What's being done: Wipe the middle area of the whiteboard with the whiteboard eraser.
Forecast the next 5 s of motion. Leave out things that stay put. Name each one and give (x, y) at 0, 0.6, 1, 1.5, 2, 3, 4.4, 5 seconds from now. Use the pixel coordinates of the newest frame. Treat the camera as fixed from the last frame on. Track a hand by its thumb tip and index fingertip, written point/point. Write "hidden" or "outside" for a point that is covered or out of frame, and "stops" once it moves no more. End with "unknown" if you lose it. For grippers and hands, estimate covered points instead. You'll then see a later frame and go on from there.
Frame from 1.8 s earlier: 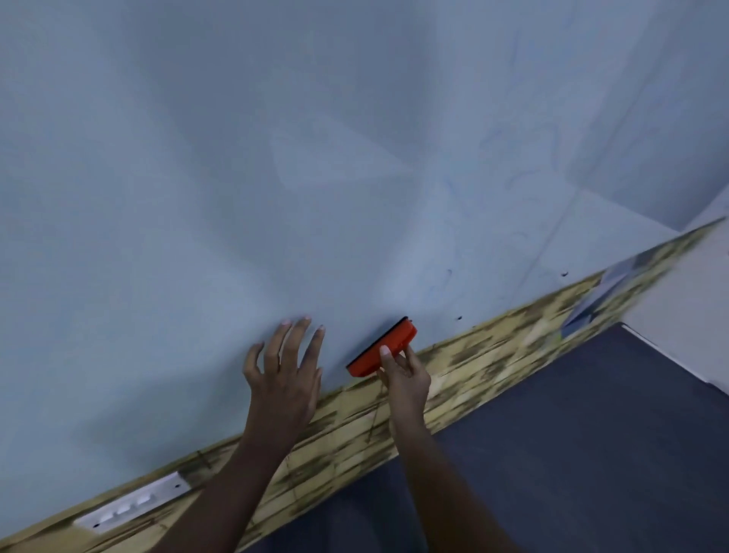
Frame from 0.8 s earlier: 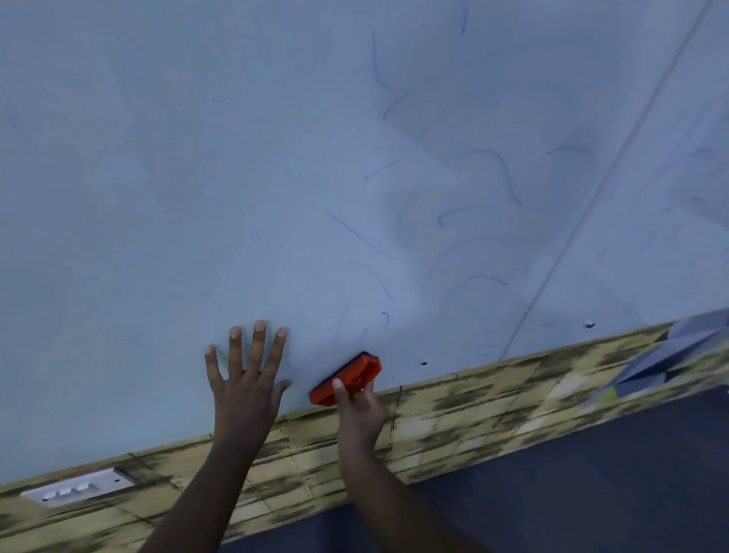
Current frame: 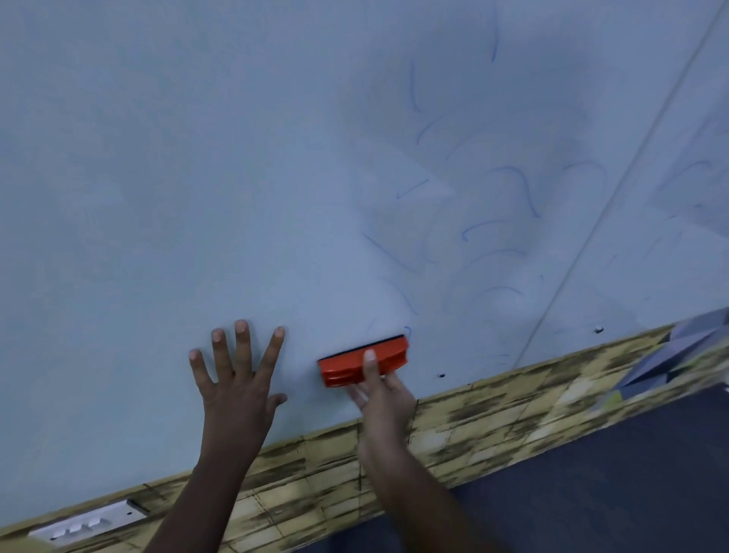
red whiteboard eraser: (363, 360) (381, 331) (417, 323) (353, 377) (451, 311) (360, 314) (442, 219) (488, 217)
left hand: (278, 396)/(272, 324) (283, 399)/(273, 325) (277, 361)/(261, 326) (261, 266)/(227, 220) (262, 271)/(229, 226) (264, 275)/(231, 231) (265, 278)/(232, 235) (266, 282)/(233, 240)
right hand: (374, 357)/(376, 357) (362, 356)/(388, 322) (412, 341)/(443, 309) (355, 401)/(355, 356) (440, 319)/(462, 306) (352, 327)/(379, 269) (410, 226)/(463, 191) (487, 213)/(521, 194)

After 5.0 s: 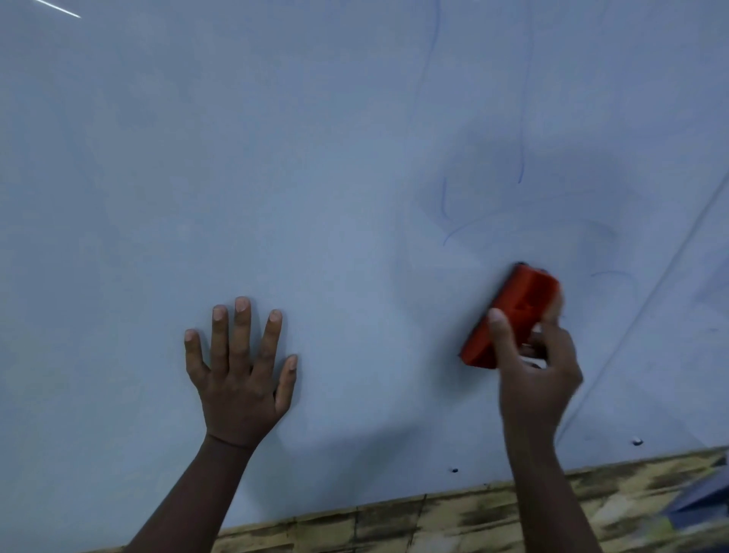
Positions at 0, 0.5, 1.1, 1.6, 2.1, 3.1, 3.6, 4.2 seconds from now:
red whiteboard eraser: (510, 317) (334, 336) (569, 288) (336, 223) (571, 216) (615, 169) (285, 128) (666, 59)
left hand: (285, 353)/(262, 312) (286, 351)/(261, 308) (261, 185)/(204, 99) (265, 181)/(209, 91) (262, 181)/(209, 95) (257, 189)/(210, 107) (258, 192)/(209, 107) outside
right hand: (509, 314)/(545, 297) (323, 353)/(362, 285) (583, 278)/(628, 269) (315, 243)/(364, 161) (588, 186)/(608, 193) (636, 139)/(698, 122) (270, 154)/(311, 43) (679, 16)/outside

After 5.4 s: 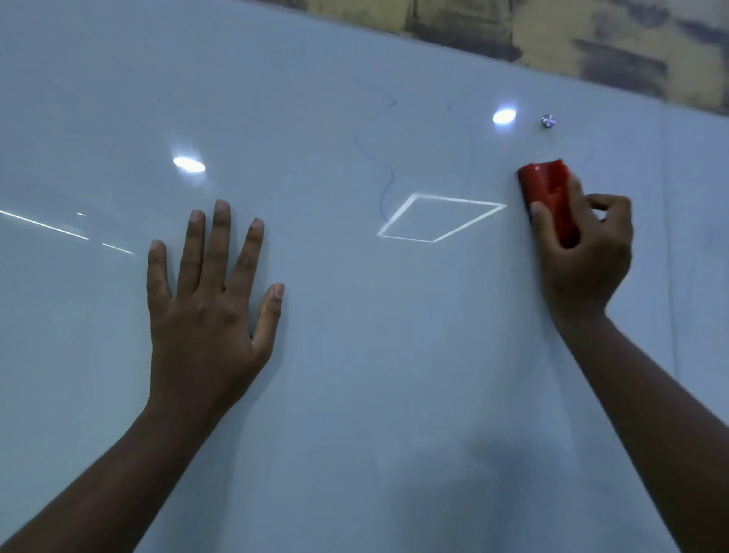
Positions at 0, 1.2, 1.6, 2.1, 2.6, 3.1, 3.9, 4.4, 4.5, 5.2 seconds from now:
red whiteboard eraser: (551, 205) (507, 154) (285, 112) (404, 71) (471, 78) (244, 84) (546, 164) (625, 134) (607, 120) (585, 92)
left hand: (267, 286)/(242, 220) (262, 286)/(236, 212) (216, 143)/(184, 72) (210, 144)/(182, 70) (210, 144)/(181, 70) (209, 155)/(179, 80) (435, 182)/(414, 137) (481, 203)/(472, 145) stops
right hand: (547, 202)/(583, 174) (502, 158)/(528, 128) (270, 130)/(298, 80) (398, 78)/(424, 40) (455, 79)/(487, 61) (244, 103)/(252, 42) (545, 175)/(565, 140) (622, 152)/(637, 114) (611, 138)/(623, 97) (592, 103)/(592, 63)

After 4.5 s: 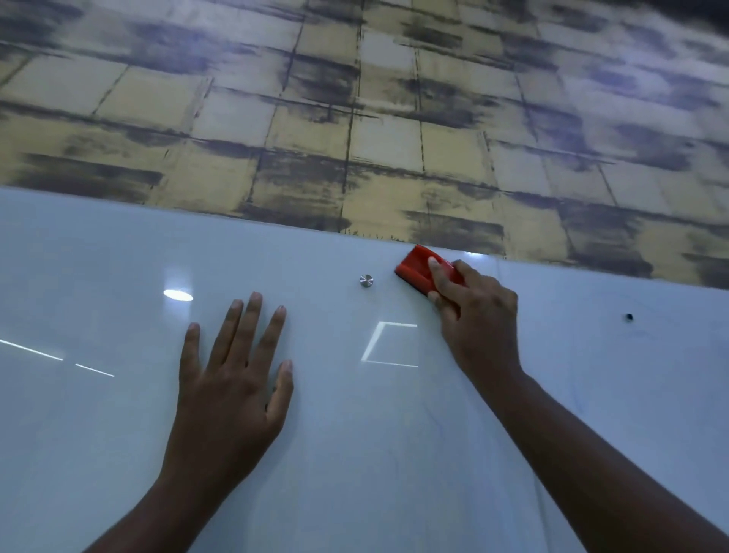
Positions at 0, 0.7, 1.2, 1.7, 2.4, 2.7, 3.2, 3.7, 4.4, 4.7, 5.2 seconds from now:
red whiteboard eraser: (432, 278) (404, 255) (396, 255) (406, 326) (481, 356) (457, 384) outside (518, 435) (484, 496) (527, 529) outside
left hand: (278, 367)/(271, 309) (278, 368)/(269, 311) (276, 368)/(268, 312) (275, 375)/(265, 317) (261, 415)/(252, 351) (260, 437)/(249, 372) (245, 485)/(234, 413) (237, 523)/(224, 445) outside/(212, 490) outside/(207, 507) outside
right hand: (440, 294)/(440, 259) (413, 264)/(402, 232) (406, 267)/(399, 233) (412, 357)/(410, 316) (498, 382)/(491, 341) (464, 419)/(454, 376) outside/(345, 533) (515, 454)/(524, 413) (486, 522)/(492, 470) (505, 548)/(526, 501) outside

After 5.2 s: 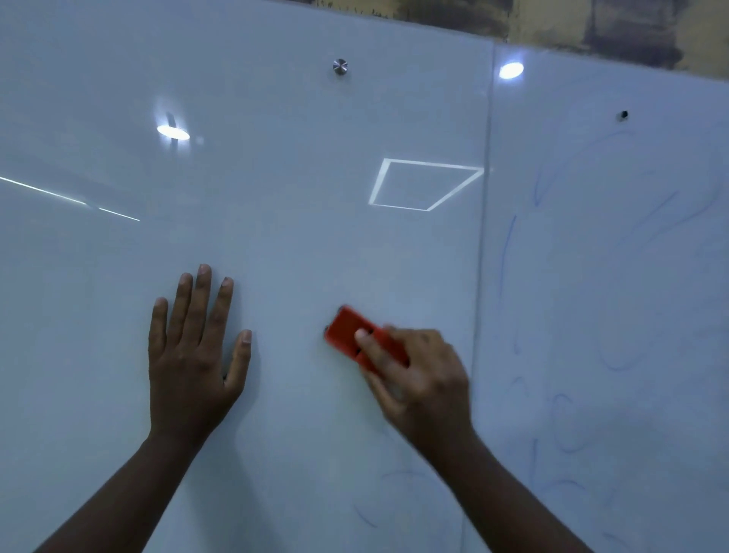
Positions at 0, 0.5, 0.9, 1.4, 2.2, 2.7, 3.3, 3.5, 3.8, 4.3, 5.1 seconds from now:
red whiteboard eraser: (368, 344) (428, 349) (324, 446) (434, 430) (440, 516) outside outside outside outside outside outside
left hand: (237, 332)/(212, 281) (234, 353)/(210, 307) (233, 373)/(209, 327) (230, 396)/(206, 351) (231, 447)/(209, 405) (240, 478)/(215, 434) (245, 516)/(226, 469) (246, 525)/(228, 479) (248, 538)/(230, 491) outside/(231, 512) outside
right hand: (371, 357)/(370, 329) (413, 366)/(423, 336) (332, 456)/(327, 415) (417, 448)/(452, 411) (425, 535)/(462, 509) outside outside outside outside outside outside

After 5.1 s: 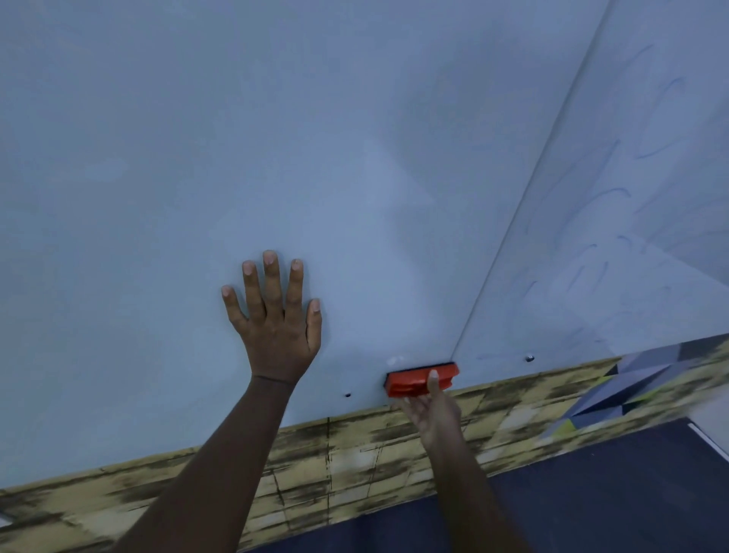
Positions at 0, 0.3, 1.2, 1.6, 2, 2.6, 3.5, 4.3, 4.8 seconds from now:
red whiteboard eraser: (421, 380) (407, 401) (407, 373) (401, 399) (405, 310) (402, 405) (341, 370) (306, 367) (485, 241)
left hand: (308, 298)/(283, 261) (312, 312)/(291, 276) (319, 339)/(297, 307) (328, 353)/(301, 319) (331, 360)/(303, 326) (332, 380)/(305, 339) (272, 426)/(262, 375) (160, 396)/(159, 359) (285, 282)/(271, 241)
right hand: (428, 377)/(417, 389) (412, 397)/(402, 408) (412, 373)/(404, 381) (412, 387)/(399, 401) (392, 319)/(409, 311) (404, 398)/(400, 413) (340, 389)/(363, 349) (314, 387)/(310, 351) (475, 241)/(515, 214)

